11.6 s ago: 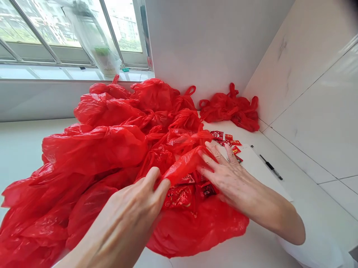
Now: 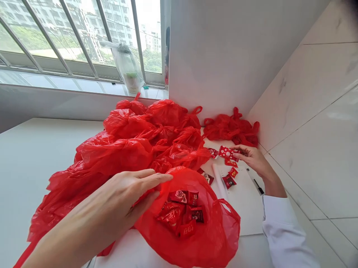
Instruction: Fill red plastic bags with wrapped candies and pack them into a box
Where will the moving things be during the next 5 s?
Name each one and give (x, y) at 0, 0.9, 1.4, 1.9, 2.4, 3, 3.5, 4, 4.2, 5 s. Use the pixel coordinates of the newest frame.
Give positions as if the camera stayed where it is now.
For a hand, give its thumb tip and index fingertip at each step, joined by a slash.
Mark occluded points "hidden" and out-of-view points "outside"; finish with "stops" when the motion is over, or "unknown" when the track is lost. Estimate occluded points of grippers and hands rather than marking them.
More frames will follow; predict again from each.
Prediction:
red plastic bag with candies: (189, 217) (187, 212) (187, 214) (179, 208) (185, 207) (189, 204) (179, 211) (173, 214) (173, 215) (180, 217)
red candy with white dots: (226, 153) (213, 164) (210, 167) (209, 163) (212, 162) (211, 163) (208, 167) stops
left hand: (164, 191)/(174, 186) (161, 183)/(174, 178) (167, 195)/(179, 190) (154, 175)/(163, 169) (157, 178)/(167, 172) (159, 179)/(172, 168) (153, 181)/(170, 177) (155, 174)/(170, 172) (157, 173)/(170, 171) (149, 164)/(167, 168)
right hand: (232, 154)/(229, 150) (216, 163)/(212, 161) (215, 165)/(212, 163) (217, 164)/(214, 159) (218, 163)/(216, 157) (217, 163)/(214, 160) (226, 156)/(226, 154) (227, 159)/(232, 158) (203, 193)/(200, 190) (224, 212)/(212, 205)

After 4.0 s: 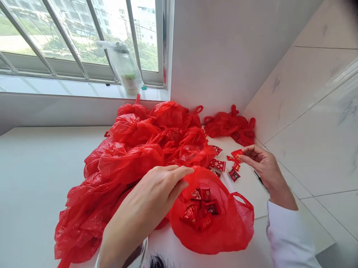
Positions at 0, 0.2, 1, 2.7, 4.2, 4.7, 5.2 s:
red plastic bag with candies: (210, 212) (210, 214) (206, 213) (220, 192) (203, 189) (198, 192) (208, 188)
left hand: (185, 179)/(195, 175) (186, 178)/(194, 174) (178, 170)/(193, 172) (193, 188)/(195, 155) unknown
right hand: (237, 156)/(239, 155) (223, 189)/(220, 187) (238, 202)/(227, 198) unknown

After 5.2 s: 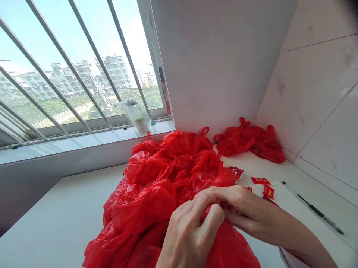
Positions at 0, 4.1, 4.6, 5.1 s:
red plastic bag with candies: (227, 246) (178, 148) stops
small red plastic bag: hidden (227, 145) (236, 153) (238, 139)
right hand: (215, 208)/(206, 218) (233, 150)/(233, 142) (241, 151)/(242, 148) (242, 135)/(243, 133)

